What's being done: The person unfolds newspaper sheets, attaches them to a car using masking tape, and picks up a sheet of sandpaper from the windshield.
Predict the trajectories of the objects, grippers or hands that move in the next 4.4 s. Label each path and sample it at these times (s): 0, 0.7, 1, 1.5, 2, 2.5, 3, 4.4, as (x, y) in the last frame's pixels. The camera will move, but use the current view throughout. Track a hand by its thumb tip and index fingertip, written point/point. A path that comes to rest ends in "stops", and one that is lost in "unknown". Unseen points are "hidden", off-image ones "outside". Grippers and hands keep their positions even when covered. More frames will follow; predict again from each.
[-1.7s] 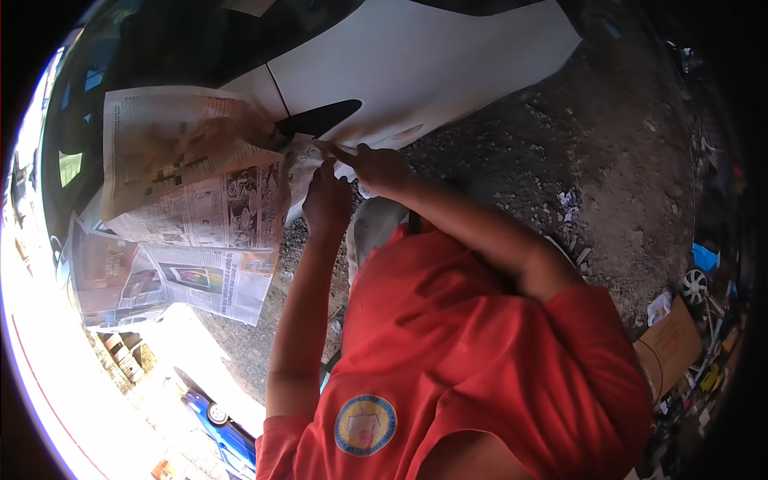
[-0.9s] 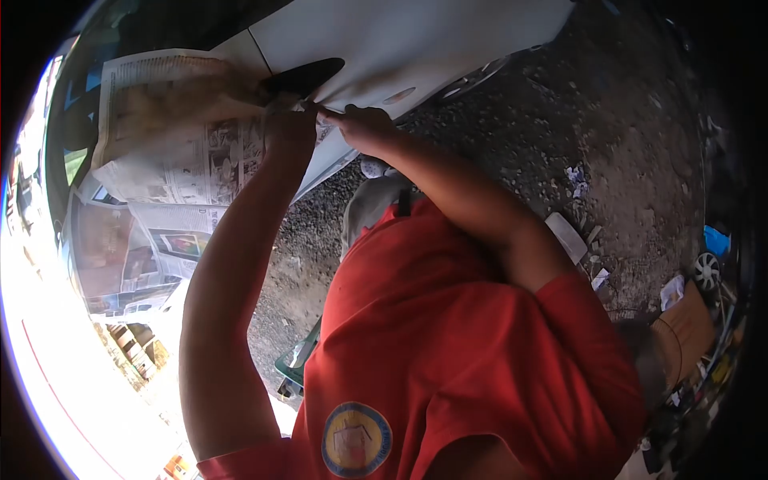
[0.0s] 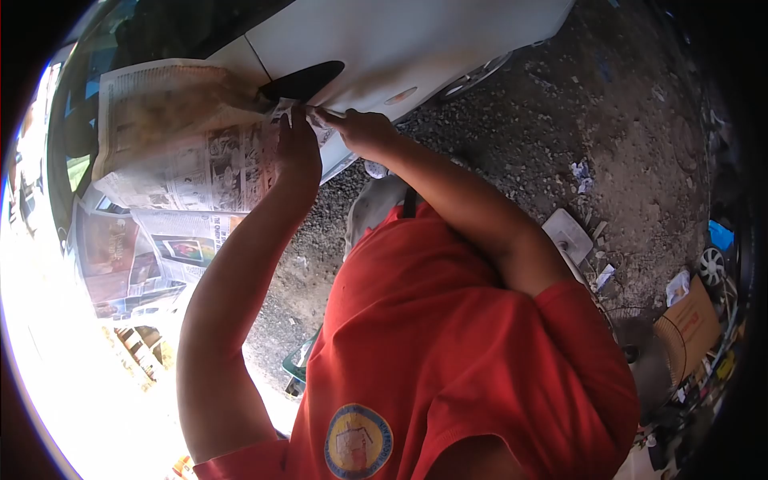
newspaper sheet with colorful photo and crossword: (190, 174) (192, 173) (190, 173) (192, 172) (196, 172) (212, 179) stops
roll of masking tape: hidden hidden hidden hidden hidden (469, 185) (368, 193) (254, 305)
left hand: (306, 134)/(301, 109) (319, 142)/(317, 135) (320, 141)/(318, 134) (325, 138)/(327, 131) (326, 140)/(328, 134) (360, 150)/(362, 140) (351, 211)/(346, 200) (261, 317)/(260, 314)
right hand: (344, 126)/(317, 111) (346, 133)/(334, 116) (348, 130)/(332, 113) (341, 125)/(335, 113) (396, 142)/(399, 141) (466, 191)/(468, 187) (373, 225)/(368, 208) (264, 329)/(257, 327)

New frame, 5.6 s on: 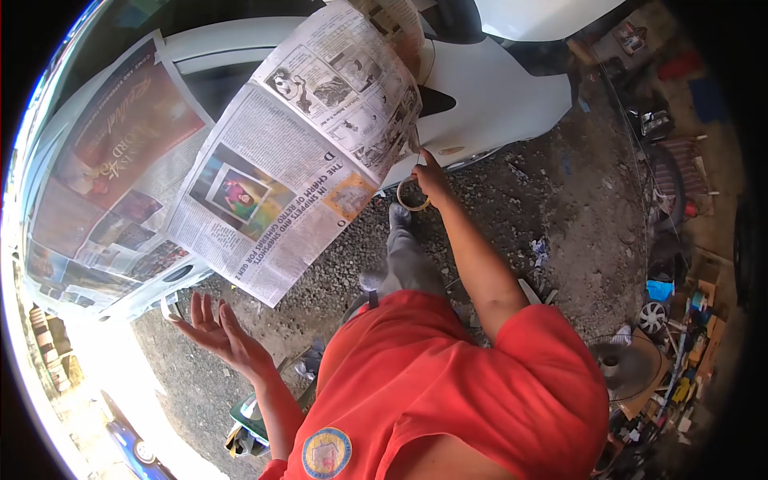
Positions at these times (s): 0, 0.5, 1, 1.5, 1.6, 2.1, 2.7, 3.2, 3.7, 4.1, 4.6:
newspaper sheet with colorful photo and crossword: (306, 150) (294, 145) (289, 88) (306, 92) (305, 92) (305, 90) (293, 106) (307, 94) stops
roll of masking tape: (413, 194) (473, 122) (116, 29) outside outside outside outside (266, 269) (284, 295) (297, 291) (294, 285)
left hand: (221, 306)/(174, 312) (151, 217)/(124, 203) (123, 116)/(85, 105) (218, 213)/(215, 214) (222, 210)/(218, 212) (217, 185)/(210, 193) (198, 198)/(204, 209) (271, 300)/(266, 290) (286, 323)/(277, 318) (288, 314)/(281, 310) (287, 312)/(283, 309)
right hand: (416, 168)/(420, 146) (475, 90)/(470, 74) (118, 99)/(131, 69) (161, 40)/(175, 29) (151, 45)/(166, 31) (149, 46)/(164, 32) (139, 39)/(147, 19) (295, 289)/(259, 267) (296, 321)/(284, 306) (297, 321)/(288, 306) (311, 323)/(277, 309)

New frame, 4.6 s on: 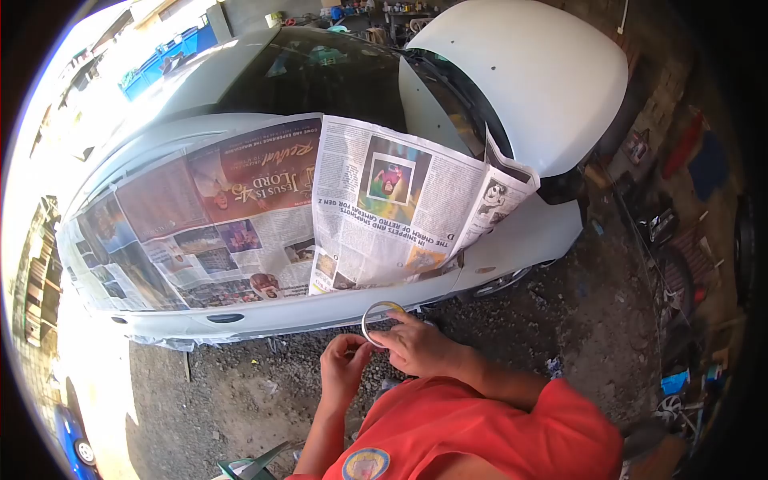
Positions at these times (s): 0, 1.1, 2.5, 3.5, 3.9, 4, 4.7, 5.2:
newspaper sheet with colorful photo and crossword: (402, 206) (411, 204) (394, 207) (407, 198) (399, 206) (402, 210) (402, 210) (412, 218)
roll of masking tape: (384, 324) (532, 209) (463, 150) (497, 139) (544, 276) (523, 317) (508, 342) (498, 235)
left hand: (368, 347)/(364, 345) (392, 255)/(364, 221) (432, 145)/(437, 119) (417, 133)/(406, 99) (447, 155)/(451, 129) (455, 193)/(463, 168) (469, 320)/(483, 311) (486, 194)/(506, 199)
right hand: (391, 353)/(372, 334) (490, 239)/(509, 200) (441, 155)/(442, 152) (481, 148)/(480, 139) (538, 281)/(546, 270) (513, 319)/(522, 303) (494, 341)/(490, 332) (487, 219)/(481, 219)

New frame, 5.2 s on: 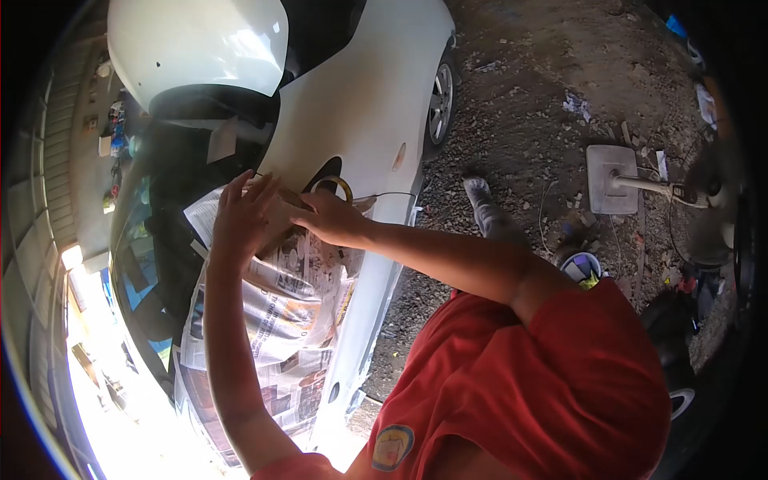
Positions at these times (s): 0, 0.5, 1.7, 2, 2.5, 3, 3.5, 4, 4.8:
roll of masking tape: (330, 192) (314, 193) (364, 152) (403, 136) (443, 199) (399, 220) (468, 252) (466, 281) (467, 260)
reddish-brown sandpaper sheet: (222, 140) (222, 140) (226, 139) (231, 143) (188, 136) (235, 383) (427, 414) (464, 416) (475, 421)
left hand: (261, 211)/(275, 180) (253, 190)/(246, 177) (227, 141)/(199, 144) (239, 144)/(203, 147) (174, 133)/(172, 141) (219, 408)/(207, 393) (420, 426)/(424, 425) (462, 430)/(467, 428) (473, 433)/(478, 430)
right hand: (295, 218)/(299, 209) (284, 214)/(291, 221) (362, 181)/(346, 156) (402, 159)/(393, 132) (415, 188)/(415, 186) (372, 211)/(362, 205) (440, 252)/(443, 245) (446, 293)/(451, 283) (445, 276)/(438, 265)

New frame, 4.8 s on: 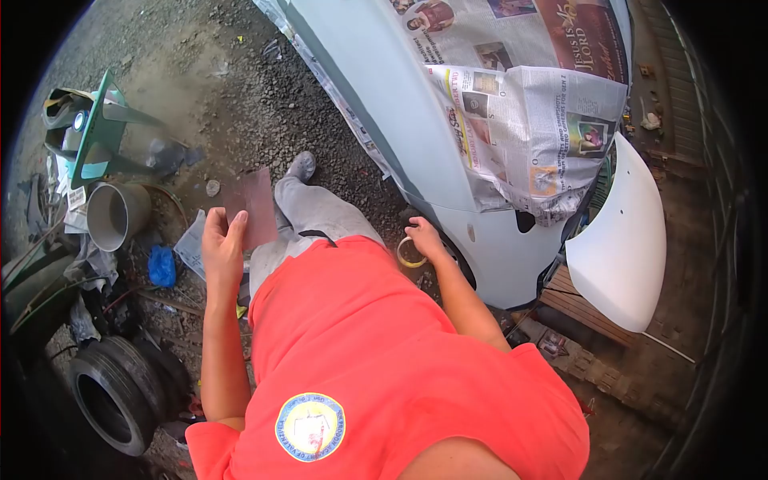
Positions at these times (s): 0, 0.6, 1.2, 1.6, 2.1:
roll of masking tape: (412, 252) (458, 198) (370, 148) hidden hidden
reddish-brown sandpaper sheet: (247, 209) (236, 113) (139, 85) (115, 88) (103, 91)
left hand: (241, 212)/(239, 219) (229, 116)/(225, 124) (130, 84)/(131, 90) (88, 60)/(88, 59) (112, 87)/(110, 92)
right hand: (408, 226)/(412, 220) (466, 175)/(475, 171) (362, 128)/(365, 134) (326, 101)/(331, 106) (270, 73)/(281, 80)

